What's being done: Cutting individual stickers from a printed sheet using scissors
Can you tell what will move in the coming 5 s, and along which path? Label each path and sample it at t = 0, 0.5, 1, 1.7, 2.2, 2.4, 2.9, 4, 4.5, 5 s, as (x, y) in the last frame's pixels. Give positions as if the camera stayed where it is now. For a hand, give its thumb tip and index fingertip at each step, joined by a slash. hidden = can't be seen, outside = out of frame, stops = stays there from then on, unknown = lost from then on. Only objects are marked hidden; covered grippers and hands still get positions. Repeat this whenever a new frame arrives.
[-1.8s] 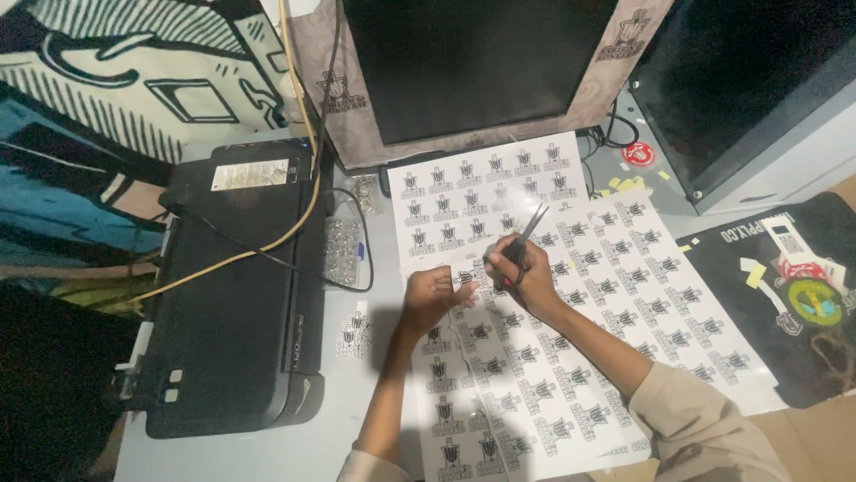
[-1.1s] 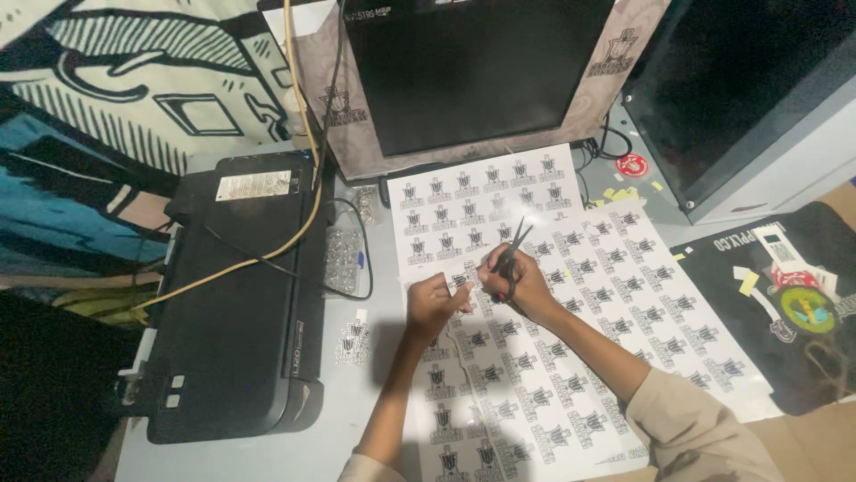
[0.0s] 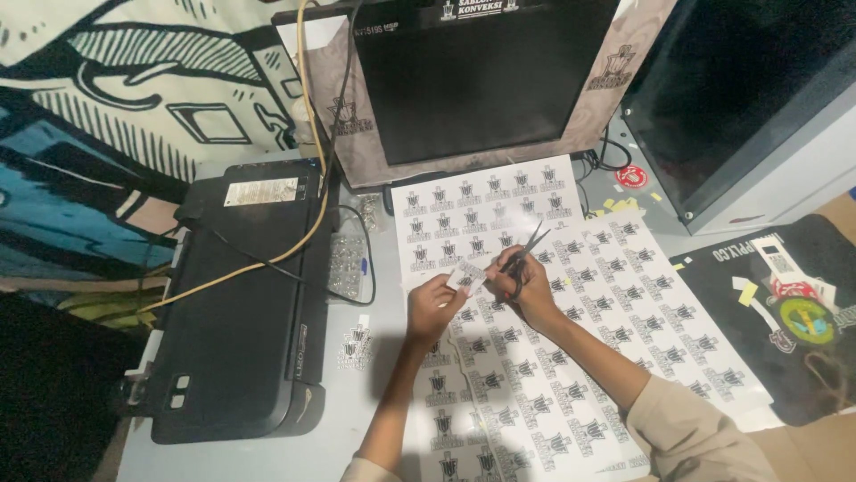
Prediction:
black scissors: (519, 258) (514, 262) (485, 288) (475, 301) (483, 300) stops
small cut-out logo sticker: (465, 278) (465, 278) (436, 260) (442, 259) (458, 265) (459, 263) (460, 262) stops
left hand: (472, 291)/(466, 287) (468, 284)/(463, 278) (433, 277)/(430, 261) (446, 280)/(437, 270) (459, 286)/(451, 275) (458, 286)/(450, 275) (462, 288)/(452, 274) (461, 286)/(449, 272) (467, 287)/(454, 271) (467, 288)/(457, 272)
right hand: (488, 277)/(497, 265) (481, 278)/(486, 274) (466, 317)/(460, 305) (470, 329)/(470, 323) (479, 330)/(472, 320) (479, 333)/(472, 321) (475, 332)/(475, 320) stops

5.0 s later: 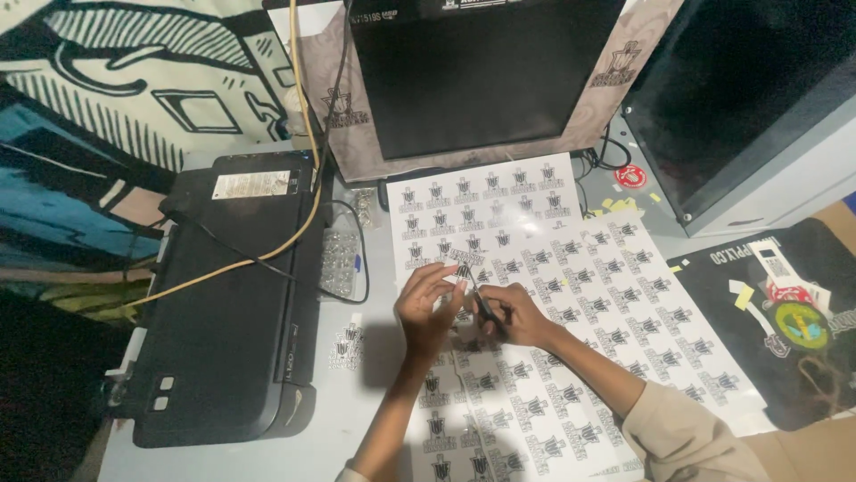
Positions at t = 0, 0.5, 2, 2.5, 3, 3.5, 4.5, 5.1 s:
left hand: (465, 287)/(454, 271) (467, 288)/(457, 270) (458, 281)/(432, 275) stops
right hand: (474, 330)/(475, 318) (476, 329)/(477, 316) (493, 335)/(484, 330) (492, 332)/(483, 328) (487, 331)/(482, 327) (485, 328)/(481, 325) stops

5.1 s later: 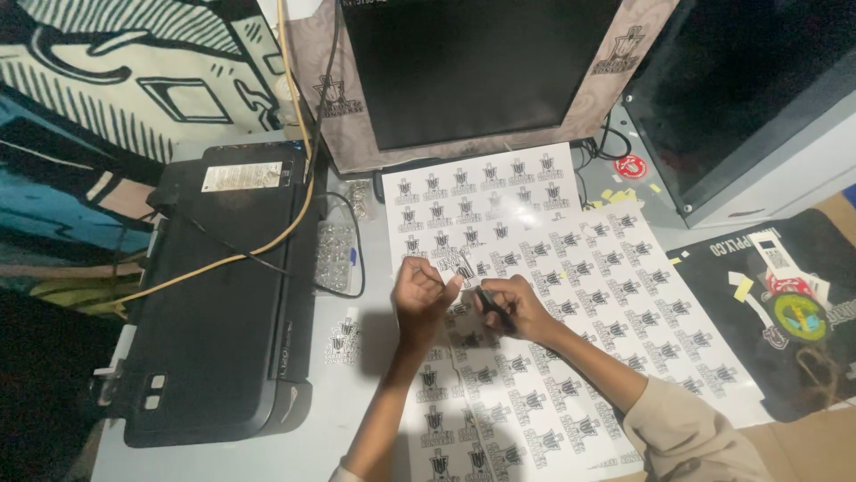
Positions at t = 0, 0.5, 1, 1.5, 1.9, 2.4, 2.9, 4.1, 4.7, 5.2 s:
small cut-out logo sticker: (456, 265) (457, 265) (451, 269) (459, 279) stops
right hand: (477, 321)/(481, 315) (478, 319)/(481, 314) (472, 323)/(474, 316) (482, 320)/(474, 289) (479, 323)/(479, 315) (474, 320)/(472, 298) (473, 321)/(472, 312) (474, 325)/(471, 315) (473, 324)/(477, 315) (475, 324)/(468, 307)

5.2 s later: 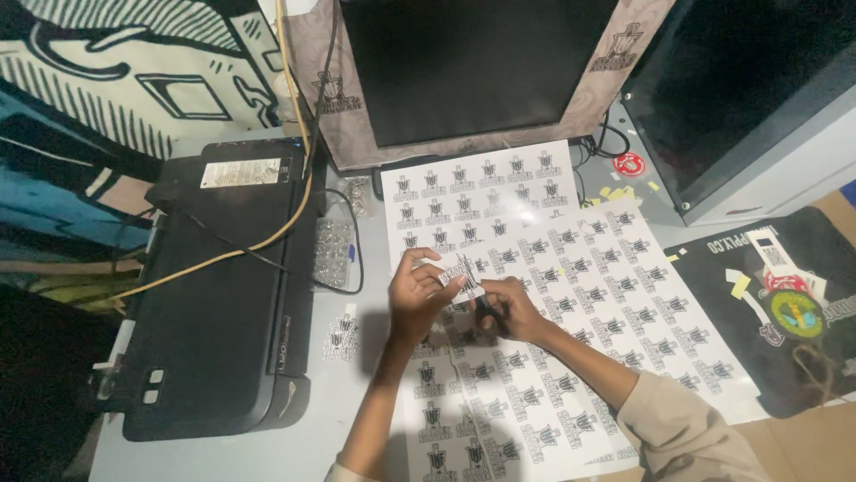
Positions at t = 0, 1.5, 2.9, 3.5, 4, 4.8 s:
black scissors: (480, 292) (480, 302) (484, 294) (484, 294) (475, 292) (510, 252)
left hand: (461, 282)/(435, 262) (457, 284)/(454, 281) (464, 278)/(462, 281) (464, 276)/(462, 282) (462, 275)/(458, 281) (463, 276)/(460, 268)
right hand: (473, 321)/(467, 305) (485, 327)/(478, 326) (489, 303)/(491, 317) (494, 308)/(495, 322) (483, 311)/(474, 321) (475, 276)/(480, 262)

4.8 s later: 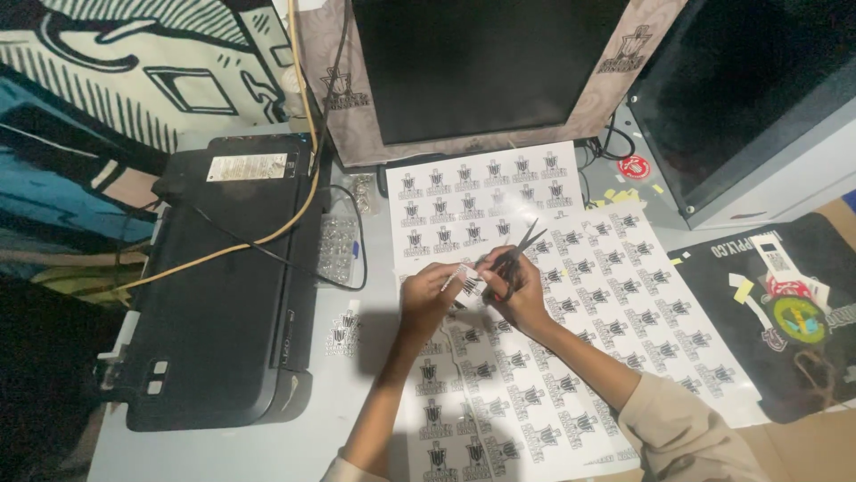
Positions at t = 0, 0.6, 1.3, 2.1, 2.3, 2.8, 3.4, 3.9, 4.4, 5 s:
black scissors: (515, 252) (503, 261) (501, 262) (480, 295) stops
small cut-out logo sticker: (469, 283) (461, 278) (463, 277) (447, 264) (452, 271) stops
left hand: (468, 274)/(465, 266) (465, 272)/(444, 258) (464, 279)/(467, 267) (456, 279)/(452, 258) (465, 284)/(462, 259) stops
right hand: (479, 275)/(484, 261) (472, 288)/(479, 272) (473, 290)/(479, 275) (480, 327)/(479, 324) (478, 336)/(482, 329) (481, 329)/(485, 325) (481, 330)/(485, 327) (482, 331)/(485, 327) (476, 328)/(482, 326) (470, 325)/(483, 323)

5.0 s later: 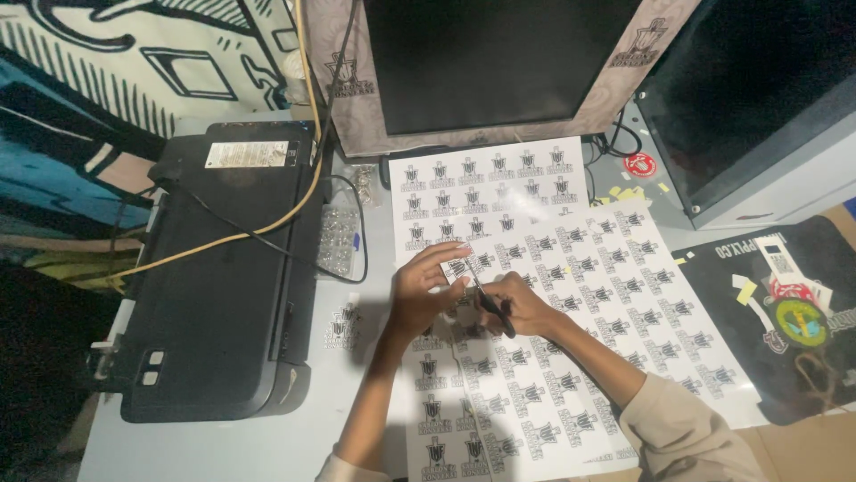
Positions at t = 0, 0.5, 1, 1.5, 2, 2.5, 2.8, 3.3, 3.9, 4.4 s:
black scissors: (484, 296) (484, 296) (484, 296) (492, 278) (525, 248) (498, 270) (498, 277) (499, 273) (502, 279) (499, 283)
small cut-out logo sticker: (457, 268) (456, 269) (456, 269) (464, 254) (474, 262) (464, 284) stops
left hand: (468, 283)/(466, 254) (465, 283)/(466, 254) (466, 282)/(465, 253) (466, 274)/(459, 246) (474, 274)/(470, 260) (467, 266)/(447, 263) (463, 267)/(445, 270) (469, 268)/(453, 260) (469, 268)/(451, 273) (469, 267)/(445, 281)
right hand: (473, 321)/(485, 320) (471, 323)/(489, 319) (471, 321)/(489, 319) (472, 302)/(477, 296) (485, 274)/(499, 264) (472, 294)/(483, 280) (471, 286)/(485, 280) (473, 282)/(485, 273) (472, 282)/(490, 279) (471, 285)/(493, 286)

